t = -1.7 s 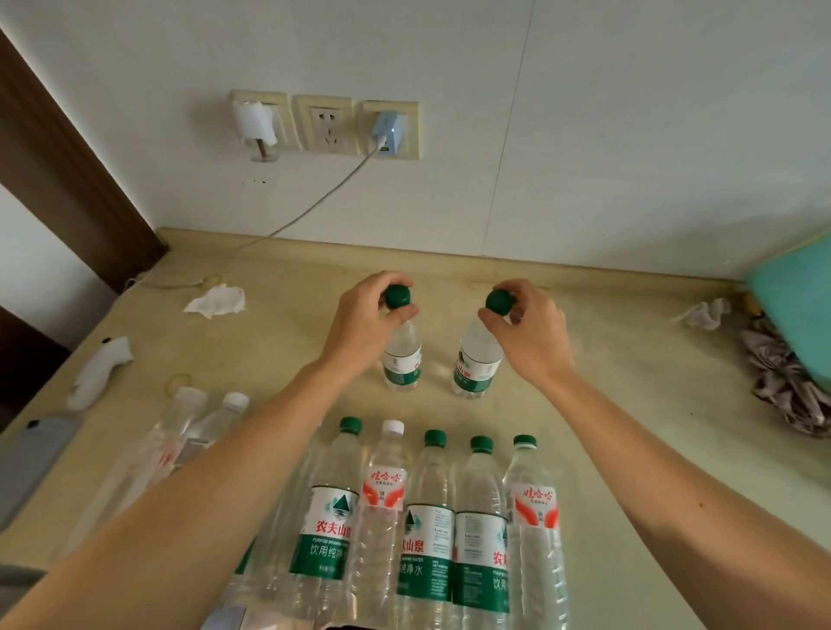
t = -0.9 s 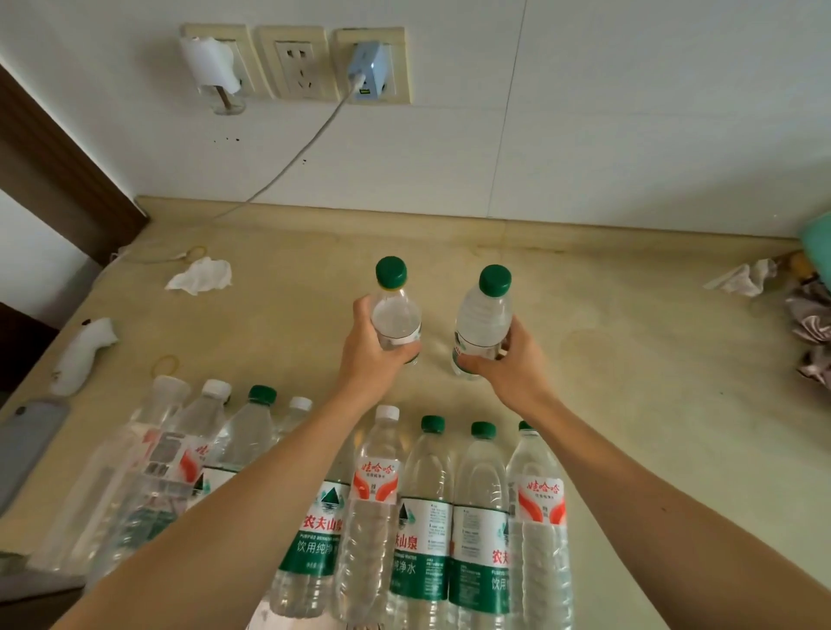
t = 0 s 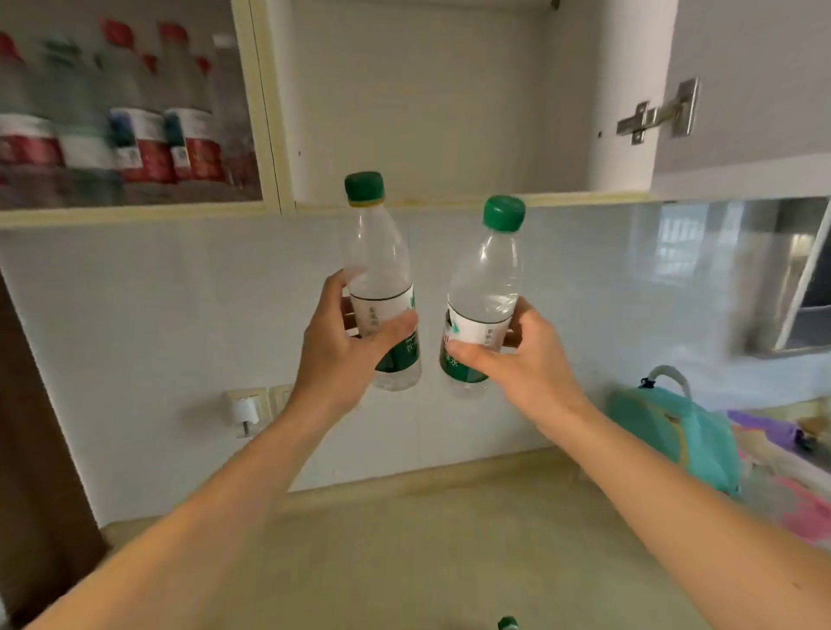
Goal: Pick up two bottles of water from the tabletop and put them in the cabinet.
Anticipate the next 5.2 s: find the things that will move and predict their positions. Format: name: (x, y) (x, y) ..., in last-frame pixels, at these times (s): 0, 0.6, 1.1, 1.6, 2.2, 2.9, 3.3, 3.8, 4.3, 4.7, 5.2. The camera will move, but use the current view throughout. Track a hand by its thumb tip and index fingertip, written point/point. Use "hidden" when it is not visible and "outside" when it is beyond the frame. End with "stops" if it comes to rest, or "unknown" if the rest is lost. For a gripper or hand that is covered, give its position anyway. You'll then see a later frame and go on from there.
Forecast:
green-label water bottle with yellow neck ring: (382, 286) (377, 84) (404, 111) (403, 117) (418, 102) stops
green-cap green-label water bottle: (480, 296) (488, 84) (476, 109) (472, 115) stops
white-cap red-label water bottle: outside outside outside outside outside outside outside outside outside (273, 575) (283, 584)
green-cap green-label water bottle: outside outside outside outside outside outside outside outside (282, 623) (332, 584) (334, 582)
left hand: (414, 315)/(370, 271) (412, 106)/(362, 64) (432, 116)/(406, 112) (433, 127)/(401, 122) (378, 139)/(371, 132) (262, 541)/(262, 553) outside outside (254, 529)/(259, 525) (296, 535)/(290, 521) (306, 552)/(295, 538)
right hand: (451, 348)/(475, 315) (449, 127)/(478, 105) (448, 126)/(470, 126) (453, 130)/(469, 134) (446, 168)/(445, 141) (318, 534)/(316, 515) outside outside (283, 555)/(295, 535) (322, 556)/(336, 529) (322, 559)/(334, 534)

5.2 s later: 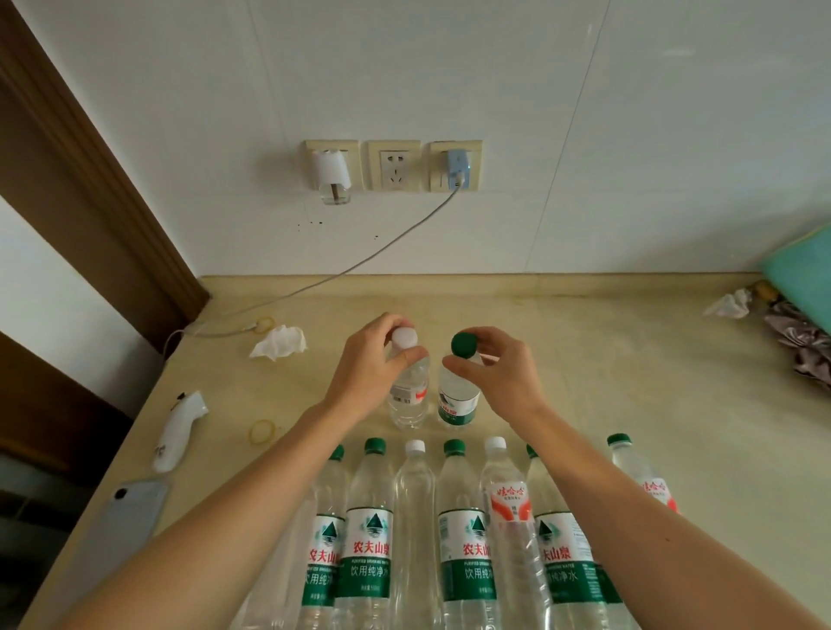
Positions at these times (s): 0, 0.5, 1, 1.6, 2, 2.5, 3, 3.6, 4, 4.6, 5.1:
white-cap red-label water bottle: (408, 381) (407, 374) (417, 370) outside hidden hidden hidden hidden hidden hidden hidden
green-cap green-label water bottle: (458, 384) (462, 377) (487, 366) hidden hidden hidden hidden hidden hidden hidden hidden
left hand: (425, 350)/(411, 332) (436, 399)/(392, 352) (441, 394)/(413, 365) outside/(769, 22) unknown
right hand: (443, 359)/(457, 336) (442, 410)/(459, 369) (458, 397)/(479, 364) outside unknown

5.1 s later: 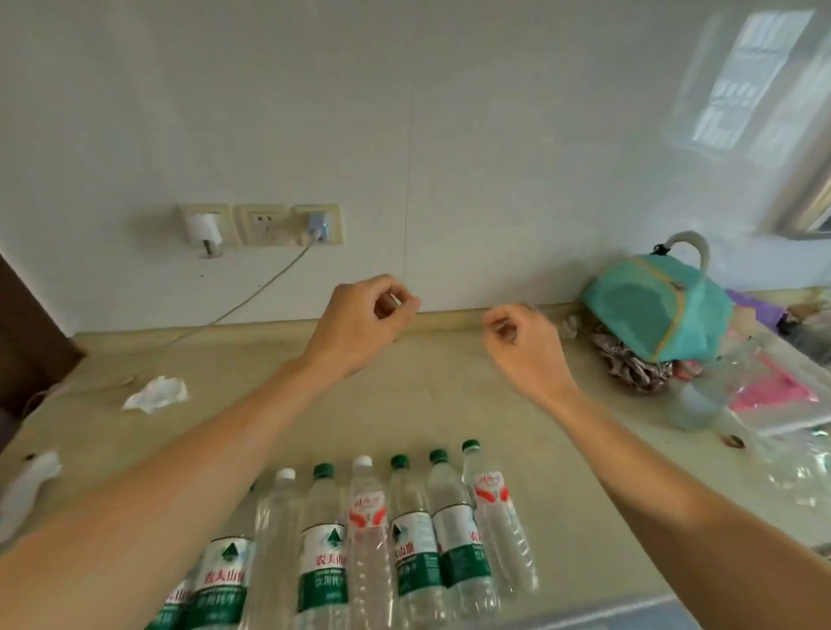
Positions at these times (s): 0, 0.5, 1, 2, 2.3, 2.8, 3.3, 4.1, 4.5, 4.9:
green-cap green-label water bottle: (458, 535) (458, 535) (470, 509) (487, 382) (480, 381) (460, 384) (456, 375) outside outside outside
green-cap red-label water bottle: (497, 513) (497, 513) (505, 500) (517, 385) (513, 383) (493, 389) (516, 379) outside outside outside
left hand: (417, 303)/(412, 310) (430, 441)/(422, 436) (453, 451)/(445, 448) (461, 368)/(460, 349) (466, 376)/(455, 346) (464, 418)/(433, 382) (465, 406)/(434, 369) outside outside outside
right hand: (490, 333)/(480, 325) (473, 445)/(478, 430) (466, 448)/(473, 456) (494, 373)/(499, 355) (488, 378)/(498, 352) (479, 432)/(482, 393) (493, 418)/(509, 388) outside outside outside

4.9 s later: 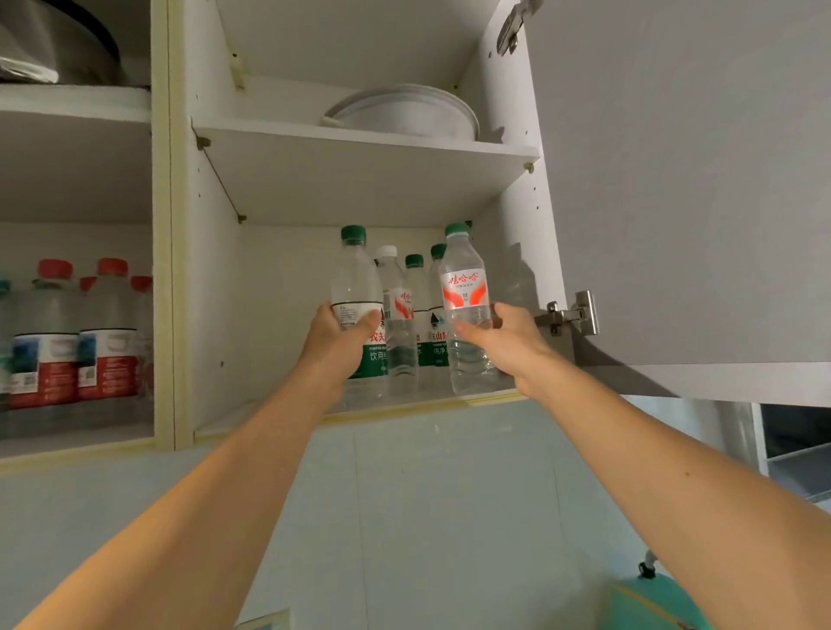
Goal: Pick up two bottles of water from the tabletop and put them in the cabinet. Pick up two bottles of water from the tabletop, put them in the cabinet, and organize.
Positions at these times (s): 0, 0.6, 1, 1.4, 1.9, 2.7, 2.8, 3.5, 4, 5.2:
green-cap green-label water bottle: (358, 316) (374, 320) stops
left hand: (376, 311)/(359, 307) (388, 319)/(368, 318) (388, 322)/(372, 321) (351, 336)/(331, 324) outside outside outside outside outside outside
right hand: (451, 320)/(462, 310) (454, 325)/(461, 318) (454, 332)/(470, 324) (462, 337)/(474, 312) outside outside outside outside outside outside

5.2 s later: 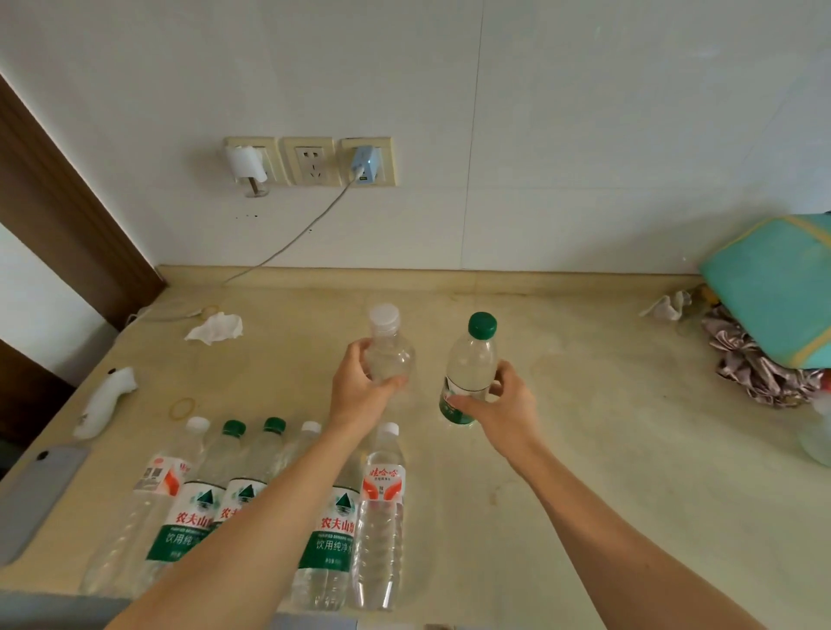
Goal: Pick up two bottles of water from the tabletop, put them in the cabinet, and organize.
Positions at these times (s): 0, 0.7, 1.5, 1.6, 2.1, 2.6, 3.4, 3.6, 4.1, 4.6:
clear unlabeled bottle with white cap: (387, 353) hidden hidden hidden hidden hidden outside outside outside outside
left hand: (409, 375)/(378, 341) outside unknown
right hand: (447, 397)/(475, 372) outside unknown

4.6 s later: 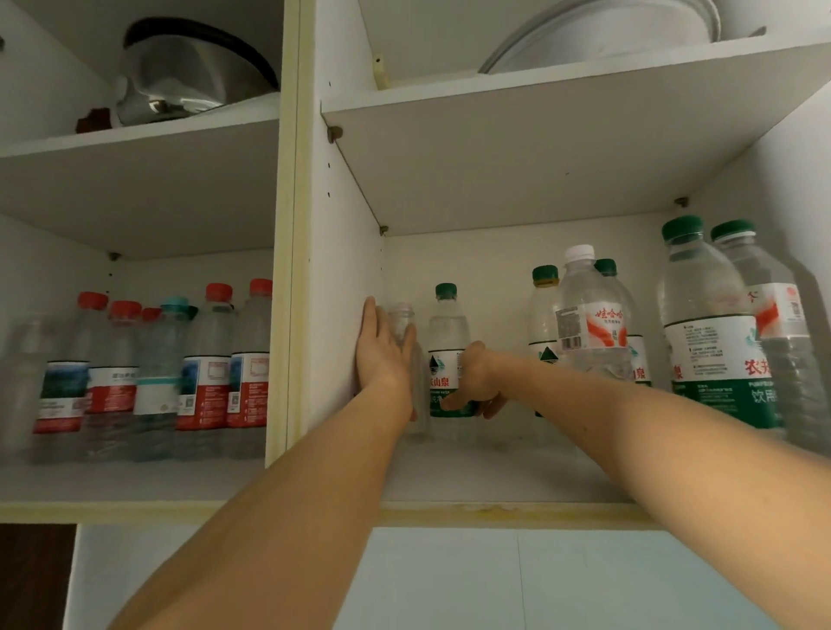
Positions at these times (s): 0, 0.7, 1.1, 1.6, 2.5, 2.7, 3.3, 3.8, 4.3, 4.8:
green-label water bottle with yellow neck ring: (544, 340) (544, 340) (544, 340) (544, 340) (547, 355) (514, 355) (489, 364) stops
white-cap red-label water bottle: (592, 338) (592, 338) (592, 338) (592, 338) (592, 349) (590, 349) (552, 354) (537, 357) stops
clear unlabeled bottle with white cap: (408, 368) (409, 365) (400, 348) stops
left hand: (418, 407)/(410, 316) (419, 402)/(405, 318) (447, 378)/(428, 340) (501, 350)/(474, 320) (547, 324)/(533, 309) (516, 320)/(501, 303) (507, 341)/(475, 279) (499, 395)/(493, 290) (504, 392)/(495, 296) (464, 401)/(481, 300)
right hand: (442, 405)/(467, 363) (440, 408)/(467, 366) (476, 355)/(468, 331) (585, 362)/(594, 280) (576, 365)/(614, 283) (573, 368)/(608, 282) (542, 381)/(556, 331) (529, 382)/(545, 339) (523, 379)/(546, 338) (540, 380)/(546, 348)

